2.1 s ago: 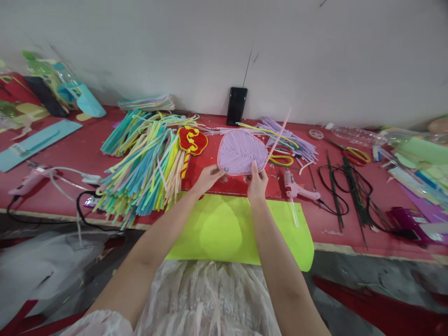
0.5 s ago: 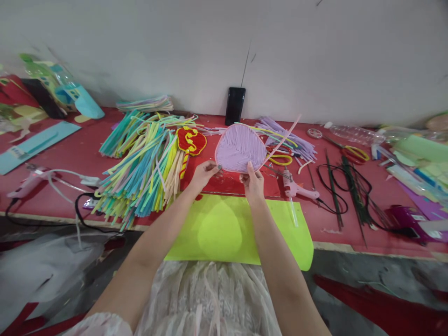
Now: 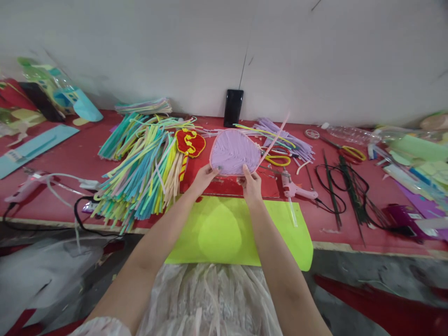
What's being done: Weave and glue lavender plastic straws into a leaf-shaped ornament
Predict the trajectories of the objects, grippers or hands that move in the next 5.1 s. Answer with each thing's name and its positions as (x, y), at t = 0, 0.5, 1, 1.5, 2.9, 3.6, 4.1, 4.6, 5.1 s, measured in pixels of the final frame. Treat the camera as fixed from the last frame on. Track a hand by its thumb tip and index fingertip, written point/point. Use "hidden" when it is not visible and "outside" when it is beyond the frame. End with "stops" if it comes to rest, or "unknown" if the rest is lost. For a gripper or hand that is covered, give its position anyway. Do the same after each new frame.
lavender and cream woven leaf ornament with pink trim: (234, 153) (234, 149) (232, 153) (232, 153) (247, 143) (230, 137) (236, 136) (248, 140) (245, 141)
left hand: (221, 167)/(220, 167) (216, 166)/(216, 163) (227, 181)/(228, 167) (223, 174)/(222, 168) (238, 182)/(239, 180) (230, 174)/(232, 170) (230, 174)/(232, 171) (234, 179)/(236, 177) (235, 179)/(235, 177)
right hand: (244, 166)/(243, 172) (246, 167)/(245, 165) (239, 172)/(235, 165) (244, 167)/(240, 169) (245, 166)/(244, 166) (230, 172)/(227, 168) stops

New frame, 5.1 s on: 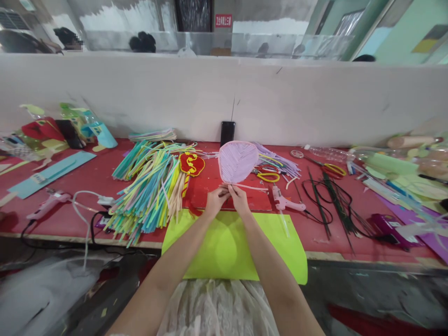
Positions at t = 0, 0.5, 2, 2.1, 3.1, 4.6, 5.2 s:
lavender and cream woven leaf ornament with pink trim: (237, 161) (240, 162) (238, 166) (237, 166) (240, 169) (252, 175) (246, 174)
left hand: (231, 194)/(231, 192) (229, 195)/(228, 196) (222, 186)/(223, 185) (221, 185)/(221, 184) (224, 187)/(223, 189) (226, 191)/(232, 188) (228, 191)/(226, 190)
right hand: (228, 186)/(223, 186) (228, 187)/(223, 185) (239, 183)/(237, 185) (237, 183)/(236, 185) (230, 187)/(230, 185) (233, 185)/(234, 184) (230, 188)/(232, 182)

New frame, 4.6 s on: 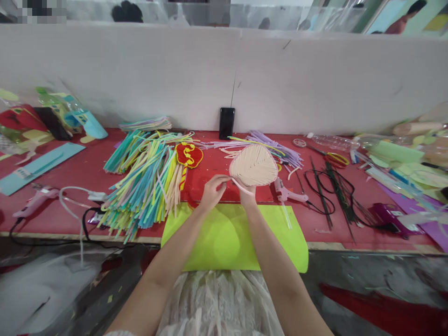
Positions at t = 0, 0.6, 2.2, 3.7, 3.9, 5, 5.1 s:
lavender and cream woven leaf ornament with pink trim: (253, 166) (248, 165) (278, 170) (237, 179) (230, 169) (237, 168) (237, 168)
left hand: (226, 183)/(232, 180) (228, 183)/(226, 182) (233, 191)/(236, 191) (219, 177)/(218, 173) (218, 175)/(214, 167) (218, 175)/(215, 170) (218, 176)/(215, 172)
right hand: (234, 177)/(235, 176) (230, 180)/(232, 174) (250, 172)/(253, 172) unknown

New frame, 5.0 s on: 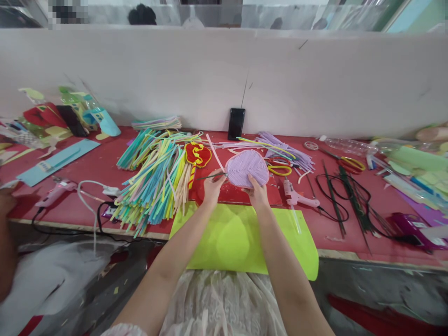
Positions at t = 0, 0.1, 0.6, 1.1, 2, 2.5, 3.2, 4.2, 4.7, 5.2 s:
lavender and cream woven leaf ornament with pink trim: (246, 169) (247, 169) (246, 166) (262, 170) (256, 167) (255, 168) (254, 166) (268, 160) (268, 164) (263, 159)
left hand: (227, 176)/(224, 170) (227, 176)/(224, 172) (225, 175)/(222, 173) (240, 187)/(240, 177) (236, 182)/(235, 183) (237, 186)/(235, 186) (241, 189)/(235, 187) (241, 181)/(240, 180) (239, 181)/(236, 183) (239, 180)/(241, 187)
right hand: (248, 176)/(250, 172) (248, 176)/(250, 172) (242, 178)/(241, 174) (245, 177)/(246, 173) (240, 182)/(242, 174) (239, 183)/(240, 176) (238, 182)/(239, 174) (246, 173)/(248, 169) (246, 173)/(250, 168) (247, 174)/(249, 165)

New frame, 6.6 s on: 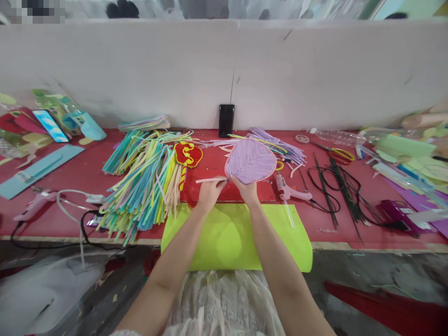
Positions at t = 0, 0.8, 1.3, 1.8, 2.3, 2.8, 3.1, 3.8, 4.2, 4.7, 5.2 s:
left hand: (226, 182)/(229, 180) (226, 179)/(230, 179) (234, 186)/(228, 183) (228, 183)/(224, 186) (231, 183)/(232, 188) (228, 183)/(227, 182) (227, 181)/(224, 179) (227, 181)/(232, 177) (228, 178)/(228, 180) (233, 183)/(230, 181) (231, 182)/(228, 191)

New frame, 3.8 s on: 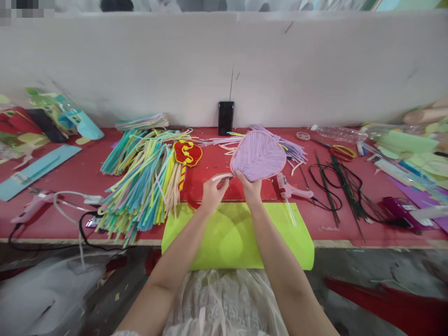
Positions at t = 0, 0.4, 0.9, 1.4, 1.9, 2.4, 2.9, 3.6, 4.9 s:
left hand: (227, 180)/(232, 176) (228, 177)/(228, 179) (233, 182)/(230, 180) (231, 181)/(228, 190) (234, 182)/(235, 187) (235, 182)/(234, 188) (232, 185)/(231, 181) (230, 181)/(229, 178) (232, 183)/(230, 183)
right hand: (237, 172)/(242, 166) (236, 173)/(240, 167) (235, 173)/(237, 170) (233, 175)/(235, 173) (232, 177)/(234, 177) (232, 177)/(234, 176) (233, 176)/(235, 175) (236, 173)/(241, 168) (235, 175)/(234, 176)

